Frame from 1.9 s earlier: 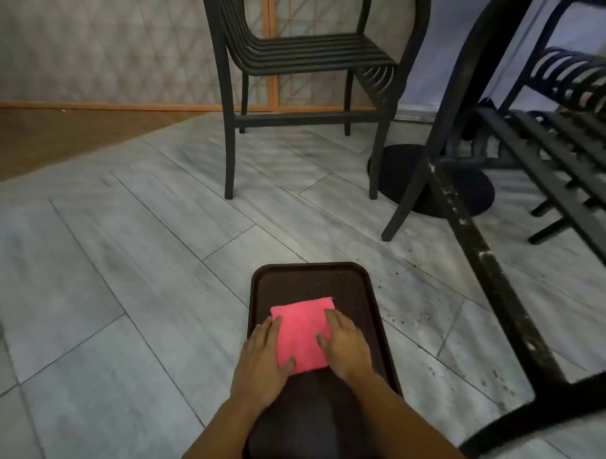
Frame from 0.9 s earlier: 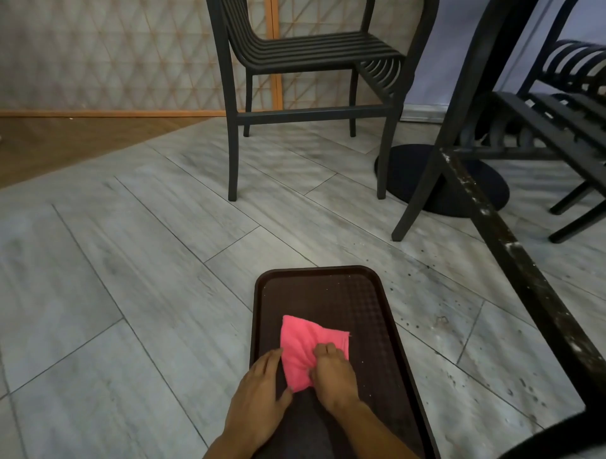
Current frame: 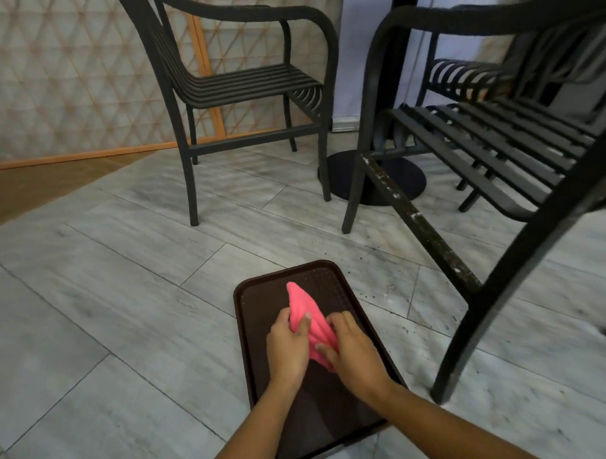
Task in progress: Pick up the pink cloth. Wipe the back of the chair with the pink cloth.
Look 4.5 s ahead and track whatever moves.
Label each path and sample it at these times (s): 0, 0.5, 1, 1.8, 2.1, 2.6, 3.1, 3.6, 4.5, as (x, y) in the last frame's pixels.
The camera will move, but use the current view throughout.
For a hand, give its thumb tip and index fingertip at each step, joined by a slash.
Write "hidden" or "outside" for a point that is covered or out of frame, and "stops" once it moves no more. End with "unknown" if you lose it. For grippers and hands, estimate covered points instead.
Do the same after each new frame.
pink cloth: (312, 322) (417, 327) outside hidden outside outside outside outside outside
left hand: (306, 313)/(303, 313) (408, 298)/(410, 306) outside/(566, 286) outside outside outside outside outside outside
right hand: (313, 337)/(321, 320) (388, 323)/(394, 273) (535, 333)/(567, 276) unknown

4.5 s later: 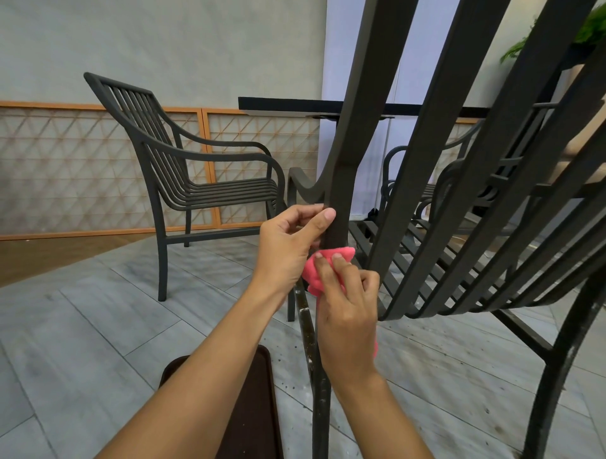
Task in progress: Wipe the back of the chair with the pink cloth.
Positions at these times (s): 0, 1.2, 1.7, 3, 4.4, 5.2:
pink cloth: (322, 268) (330, 265) (319, 283) (323, 312) (322, 338) (317, 357)
left hand: (331, 214)/(333, 210) (331, 229)/(330, 227) (330, 233)/(329, 228) (337, 272)/(330, 265) (331, 293)/(325, 283) (330, 298)/(324, 291)
right hand: (323, 281)/(325, 256) (327, 267)/(331, 256) (329, 288)/(327, 276) (332, 309)/(336, 289) (329, 339)/(330, 318) (312, 370)/(322, 341)

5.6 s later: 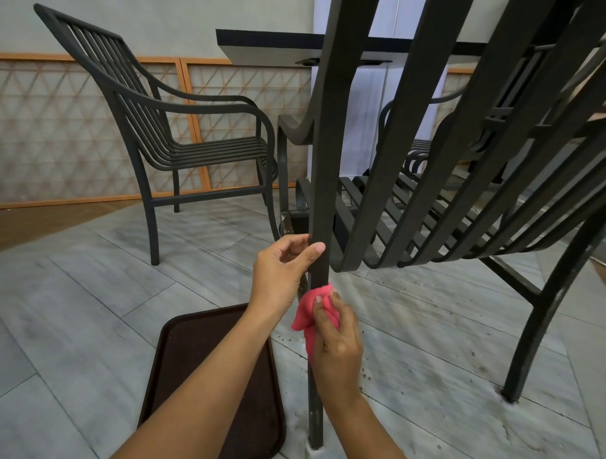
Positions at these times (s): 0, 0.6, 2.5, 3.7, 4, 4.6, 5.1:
pink cloth: (311, 311) (315, 319) (313, 352) (311, 376) (314, 384) (316, 368) (313, 380)
left hand: (322, 243)/(316, 233) (319, 286)/(312, 267) (318, 317)/(310, 296) (317, 318)/(309, 301) (314, 332)/(303, 315) (312, 348)/(317, 347) (313, 349)/(315, 350)
right hand: (305, 331)/(313, 297) (326, 319)/(325, 301) (318, 348)/(322, 328) (318, 364)/(318, 347) (320, 370)/(321, 354) (318, 366)/(323, 347) (319, 373)/(322, 354)

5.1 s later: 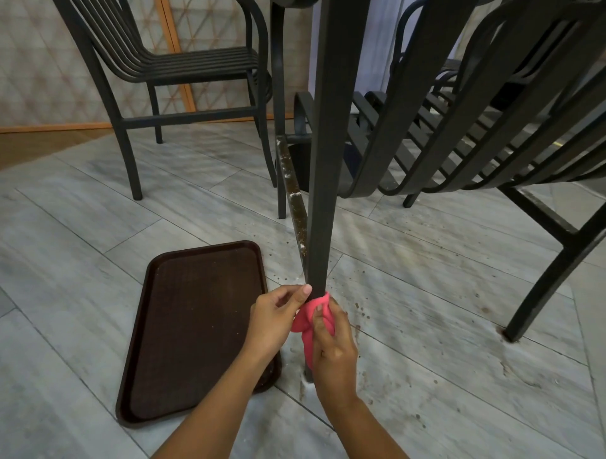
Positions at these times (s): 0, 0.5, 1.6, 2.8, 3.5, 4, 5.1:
pink cloth: (311, 320) (310, 336) (309, 339) (315, 362) (305, 359) (309, 371) (307, 389)
left hand: (312, 287)/(314, 288) (309, 287)/(314, 290) (316, 305)/(311, 296) (311, 323)/(303, 309) stops
right hand: (318, 313)/(322, 293) (317, 320)/(322, 303) (313, 325)/(321, 307) (295, 378)/(312, 346) (308, 346)/(312, 333) (302, 365)/(302, 349) (317, 358)/(311, 357)

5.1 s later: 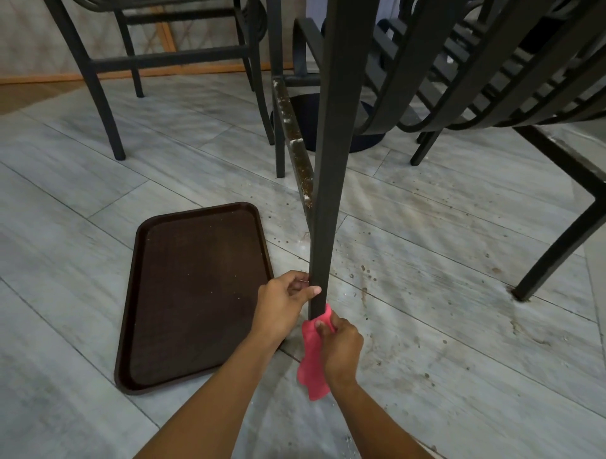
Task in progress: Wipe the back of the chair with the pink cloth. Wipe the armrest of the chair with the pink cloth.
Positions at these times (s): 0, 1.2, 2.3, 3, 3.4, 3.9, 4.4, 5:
pink cloth: (313, 353) (307, 358) (334, 381) (322, 366) (326, 372) (316, 376) (267, 356) (55, 289)
left hand: (317, 285)/(309, 273) (313, 299)/(306, 285) (314, 307)/(305, 292) (315, 309)/(308, 300) (317, 310)/(309, 296) (303, 331)/(311, 326) (270, 352)/(266, 317) (29, 254)/(83, 243)
right hand: (323, 322)/(317, 321) (317, 324)/(309, 324) (338, 338)/(334, 335) (328, 333)/(321, 342) (329, 338)/(317, 335) (323, 331)/(331, 329) (294, 310)/(282, 315) (139, 230)/(126, 205)

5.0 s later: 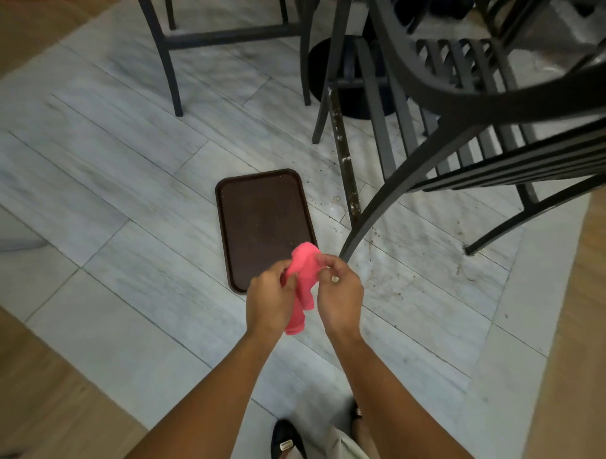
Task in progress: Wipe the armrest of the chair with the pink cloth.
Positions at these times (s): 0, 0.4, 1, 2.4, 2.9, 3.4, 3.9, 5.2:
pink cloth: (302, 280) (289, 219) (275, 138) (318, 106) (323, 86) (325, 84) (326, 86) (320, 86)
left hand: (290, 269)/(292, 259) (278, 207)/(280, 197) (267, 128)/(270, 123) (316, 105)/(319, 107) (317, 77)/(320, 71) (324, 72)/(328, 61) stops
right hand: (327, 268)/(316, 255) (318, 206)/(311, 196) (310, 143)/(308, 137) (303, 121)/(322, 104) (324, 85)/(333, 73) (326, 83)/(330, 79) (328, 87)/(334, 78) (325, 85)/(329, 74)

